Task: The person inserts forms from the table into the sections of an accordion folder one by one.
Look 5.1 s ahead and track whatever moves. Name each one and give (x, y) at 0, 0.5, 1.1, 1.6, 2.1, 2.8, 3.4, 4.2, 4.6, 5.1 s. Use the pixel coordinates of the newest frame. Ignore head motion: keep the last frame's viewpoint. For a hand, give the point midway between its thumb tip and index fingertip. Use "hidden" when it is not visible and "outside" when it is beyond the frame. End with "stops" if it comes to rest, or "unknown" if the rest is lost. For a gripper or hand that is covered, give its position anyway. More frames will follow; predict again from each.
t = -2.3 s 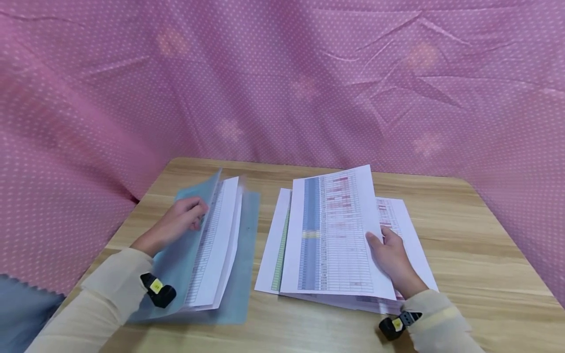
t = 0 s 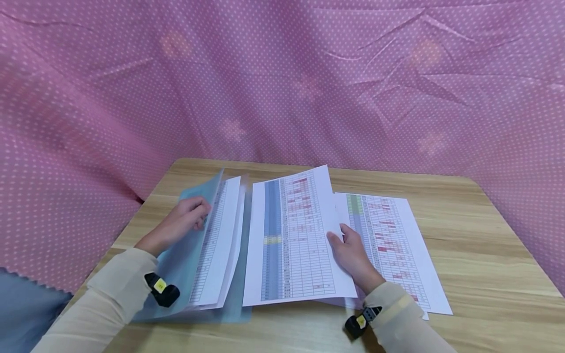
form with gray-blue column and yellow mark: (296, 238) (290, 240) (284, 239) (272, 240) (260, 242) (250, 243) (246, 244) (245, 243) (241, 244) (239, 245)
right hand: (324, 227) (319, 228) (312, 228) (300, 228) (287, 230) (270, 231) (263, 233) (260, 233) (250, 233) (239, 233)

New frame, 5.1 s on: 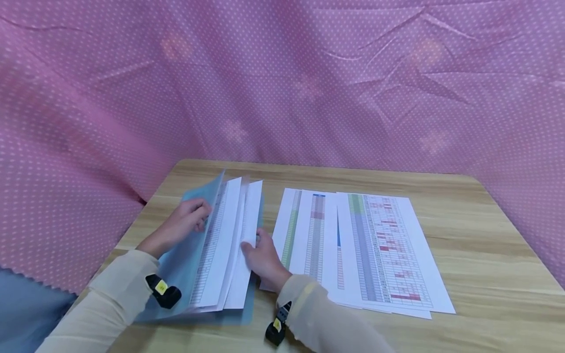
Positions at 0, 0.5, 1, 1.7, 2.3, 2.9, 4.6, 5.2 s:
form with green and lavender column and red marks: (390, 250) (390, 250) (390, 250) (390, 250) (390, 250) (390, 250) (393, 248) (380, 234)
right hand: (240, 234) (235, 235) (231, 234) (223, 234) (263, 232) (373, 231) (418, 239) (408, 226)

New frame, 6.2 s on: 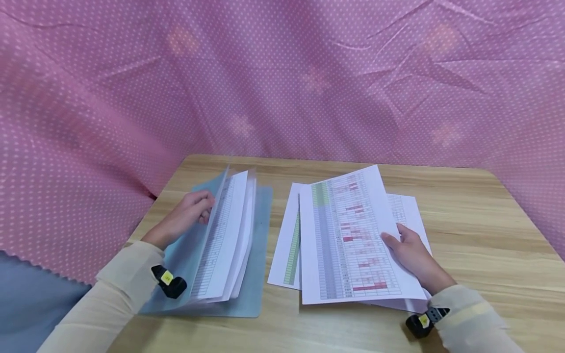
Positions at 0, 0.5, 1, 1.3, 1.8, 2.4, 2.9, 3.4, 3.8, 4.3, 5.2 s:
form with green and lavender column and red marks: (352, 237) (331, 237) (315, 239) (312, 240) (311, 239) (311, 238) (303, 239) (294, 238) (286, 237) (277, 237) (268, 239)
right hand: (378, 225) (355, 223) (338, 224) (336, 224) (334, 224) (333, 225) (325, 225) (315, 225) (310, 224) (301, 225) (292, 229)

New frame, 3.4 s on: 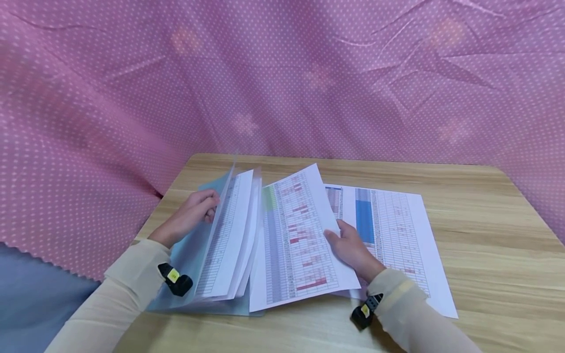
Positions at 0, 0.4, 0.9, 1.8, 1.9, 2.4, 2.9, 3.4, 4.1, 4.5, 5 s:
form with green and lavender column and red marks: (298, 237) (290, 236) (281, 236) (272, 238) (268, 240) (261, 242) (258, 243) (259, 245) (255, 245) (251, 245) (248, 246)
right hand: (319, 224) (314, 222) (305, 224) (296, 228) (293, 229) (276, 229) (262, 229) (264, 229) (259, 229) (254, 230) (252, 231)

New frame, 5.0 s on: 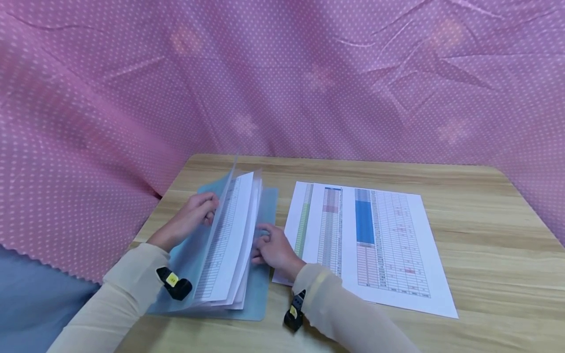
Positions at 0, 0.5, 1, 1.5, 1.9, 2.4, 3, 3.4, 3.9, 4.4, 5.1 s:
form with bright blue and pink column: (393, 246) (393, 246) (393, 246) (393, 246) (395, 249) (399, 254) (400, 252) (388, 244) (372, 223) (348, 219) (320, 219)
right hand: (252, 232) (283, 237) (358, 239) (409, 244) (423, 256) (427, 259) (431, 243) (419, 224) (408, 211) (382, 205) (354, 204)

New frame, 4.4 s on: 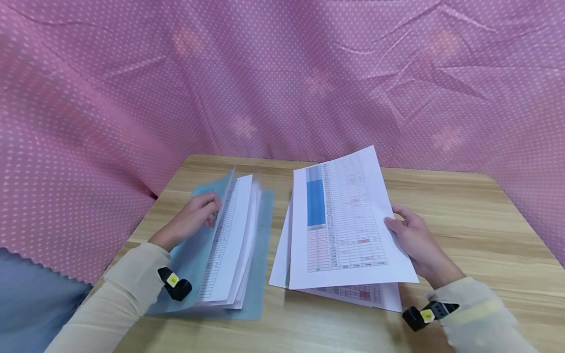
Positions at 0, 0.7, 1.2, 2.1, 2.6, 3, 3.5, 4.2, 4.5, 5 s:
form with bright blue and pink column: (347, 223) (319, 222) (297, 225) (265, 230) (247, 232) (237, 234) (234, 237) (227, 236) stops
right hand: (380, 209) (352, 208) (330, 209) (296, 213) (274, 218) (259, 218) (258, 221) (239, 219) stops

